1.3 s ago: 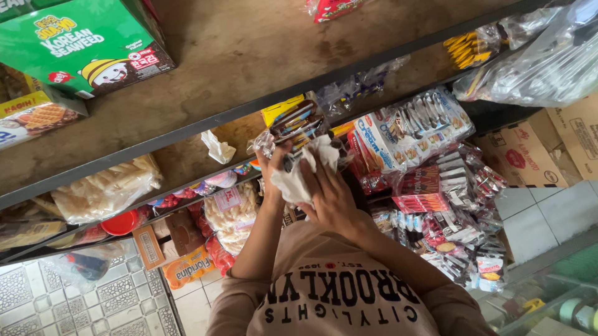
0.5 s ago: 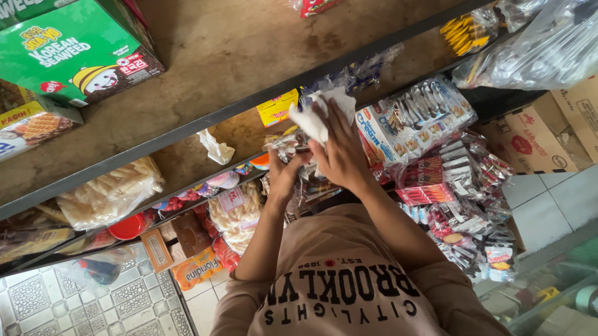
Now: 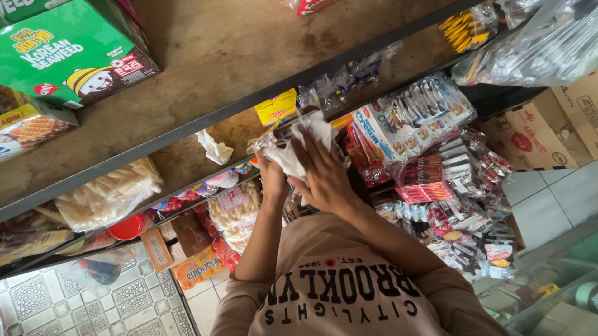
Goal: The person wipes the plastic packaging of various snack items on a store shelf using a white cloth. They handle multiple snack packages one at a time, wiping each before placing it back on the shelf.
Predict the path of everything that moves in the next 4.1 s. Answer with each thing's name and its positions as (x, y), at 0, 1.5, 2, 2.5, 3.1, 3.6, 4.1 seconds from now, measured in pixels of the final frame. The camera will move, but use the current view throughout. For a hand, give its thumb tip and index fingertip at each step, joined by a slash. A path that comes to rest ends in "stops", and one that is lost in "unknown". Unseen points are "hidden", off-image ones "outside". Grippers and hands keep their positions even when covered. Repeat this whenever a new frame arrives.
white wiping cloth: (299, 145) (315, 126) (314, 130) (339, 126) (331, 156) (336, 130) (304, 153)
brown snack multipack in clear plastic: (292, 136) (302, 157) (302, 161) (298, 160) (289, 164) (298, 181) (280, 160)
left hand: (280, 152)/(266, 138) (318, 169)/(292, 135) (316, 174)/(291, 143) (283, 171)/(261, 138) (265, 156)/(274, 139) (282, 167)/(304, 144) (262, 150)/(280, 125)
right hand: (290, 178)/(299, 139) (317, 140)/(311, 128) (321, 142)/(313, 130) (335, 150)/(327, 141) (337, 169)/(326, 158) (329, 157)/(323, 131) (297, 188)/(290, 147)

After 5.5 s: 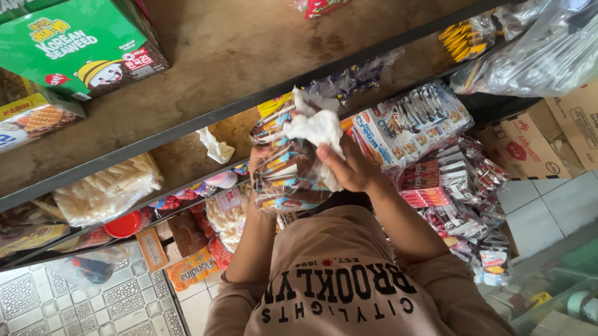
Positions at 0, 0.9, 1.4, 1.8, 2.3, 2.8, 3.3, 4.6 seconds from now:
white wiping cloth: (318, 131) (222, 43) (245, 43) (256, 58) stops
brown snack multipack in clear plastic: (287, 163) (252, 162) (300, 154) (495, 100) outside outside outside outside
left hand: (266, 149)/(287, 121) (222, 147)/(246, 107) (252, 136)/(276, 99) (319, 95)/(347, 80) (445, 44)/(450, 40) outside outside outside
right hand: (319, 148)/(302, 121) (215, 57)/(220, 9) (278, 29)/(279, 4) (388, 65)/(392, 36) (482, 108)/(459, 84) (555, 66)/(530, 48) outside outside

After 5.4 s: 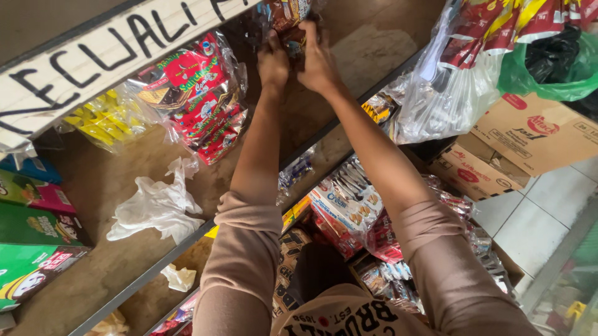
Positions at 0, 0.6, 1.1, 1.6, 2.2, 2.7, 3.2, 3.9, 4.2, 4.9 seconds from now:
brown snack multipack in clear plastic: (290, 21) (291, 40) (293, 116) (293, 116) hidden hidden hidden hidden hidden hidden
white and blue Malkist cracker multipack: (347, 187) (347, 187) (347, 187) (347, 187) (347, 187) (347, 187) (347, 187) (364, 227) (358, 265) (276, 335)
left hand: (272, 30)/(273, 33) (288, 65)/(261, 44) (294, 93)/(285, 79) (322, 154)/(314, 138) (375, 238)/(374, 214) (363, 260)/(362, 253) (353, 258)/(349, 250) (339, 238)/(334, 230) (315, 233)/(323, 232) (272, 284)/(292, 277)
right hand: (302, 72)/(304, 25) (300, 79)/(301, 37) (297, 105)/(287, 84) (315, 161)/(316, 144) (362, 238)/(374, 225) (360, 263)/(363, 257) (356, 235)/(371, 233) (366, 227)/(369, 226) (371, 239)/(370, 239) (298, 292)/(308, 286)

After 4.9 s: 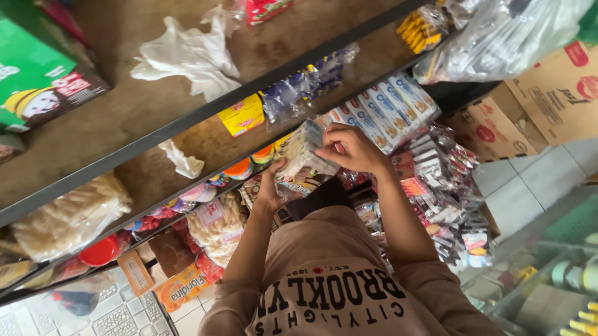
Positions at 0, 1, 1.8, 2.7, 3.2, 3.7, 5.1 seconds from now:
white wiping cloth: (190, 58) (154, 58) (229, 154) (287, 107) (294, 101) (266, 143) (371, 118)
white and blue Malkist cracker multipack: (306, 163) (195, 158) (212, 131) (265, 162) (266, 169) (265, 183) (412, 131)
left hand: (283, 158)/(302, 160) (201, 165)/(220, 151) (230, 159)/(222, 136) (286, 178)/(249, 139) (291, 184)/(251, 137) (300, 188)/(279, 147) (342, 183)/(324, 147)
right hand: (319, 153)/(329, 151) (173, 71)/(152, 25) (249, 156)/(235, 137) (298, 128)/(301, 113) (316, 119)/(311, 109) (293, 157)/(284, 136) (398, 136)/(394, 117)

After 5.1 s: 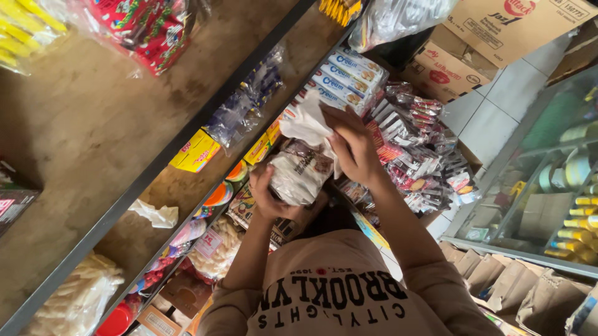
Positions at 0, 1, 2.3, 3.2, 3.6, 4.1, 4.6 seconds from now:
white wiping cloth: (308, 121) (376, 157) (311, 198) (284, 205) (314, 169) (345, 156) (382, 173)
white and blue Malkist cracker multipack: (301, 173) (331, 138) (302, 135) (287, 142) (286, 134) (284, 142) (323, 156)
left hand: (305, 193)/(271, 168) (344, 185)/(282, 155) (273, 158)/(306, 139) (254, 165)/(282, 141) (259, 168)/(292, 144) (260, 178)/(273, 152) (296, 177)/(278, 142)
right hand: (336, 135)/(325, 118) (370, 175)/(364, 166) (319, 205)/(307, 197) (306, 213)/(287, 206) (326, 180)/(312, 165) (359, 155)/(341, 152) (363, 155)/(333, 146)

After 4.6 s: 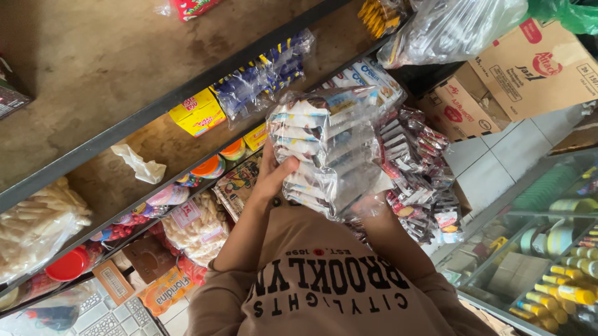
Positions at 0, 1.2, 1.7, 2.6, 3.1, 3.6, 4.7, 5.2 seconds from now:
white wiping cloth: (378, 181) (365, 131) (302, 176) (279, 181) (319, 137) (298, 174) (329, 123) (323, 140)
white and blue Malkist cracker multipack: (327, 149) (312, 143) (278, 132) (268, 127) (270, 132) (284, 128) (290, 160) (275, 144)
left hand: (295, 162)/(287, 125) (335, 193)/(255, 121) (268, 155)/(220, 116) (245, 150)/(214, 117) (246, 140)/(232, 120) (246, 136)/(268, 121) (268, 149)/(282, 129) (247, 136)/(253, 132)
right hand: (365, 159)/(339, 142) (360, 153)/(363, 131) (303, 185)/(297, 176) (288, 195)/(279, 183) (329, 161)/(322, 136) (293, 188)/(290, 171) (329, 163)/(329, 142) (322, 183)/(323, 167)

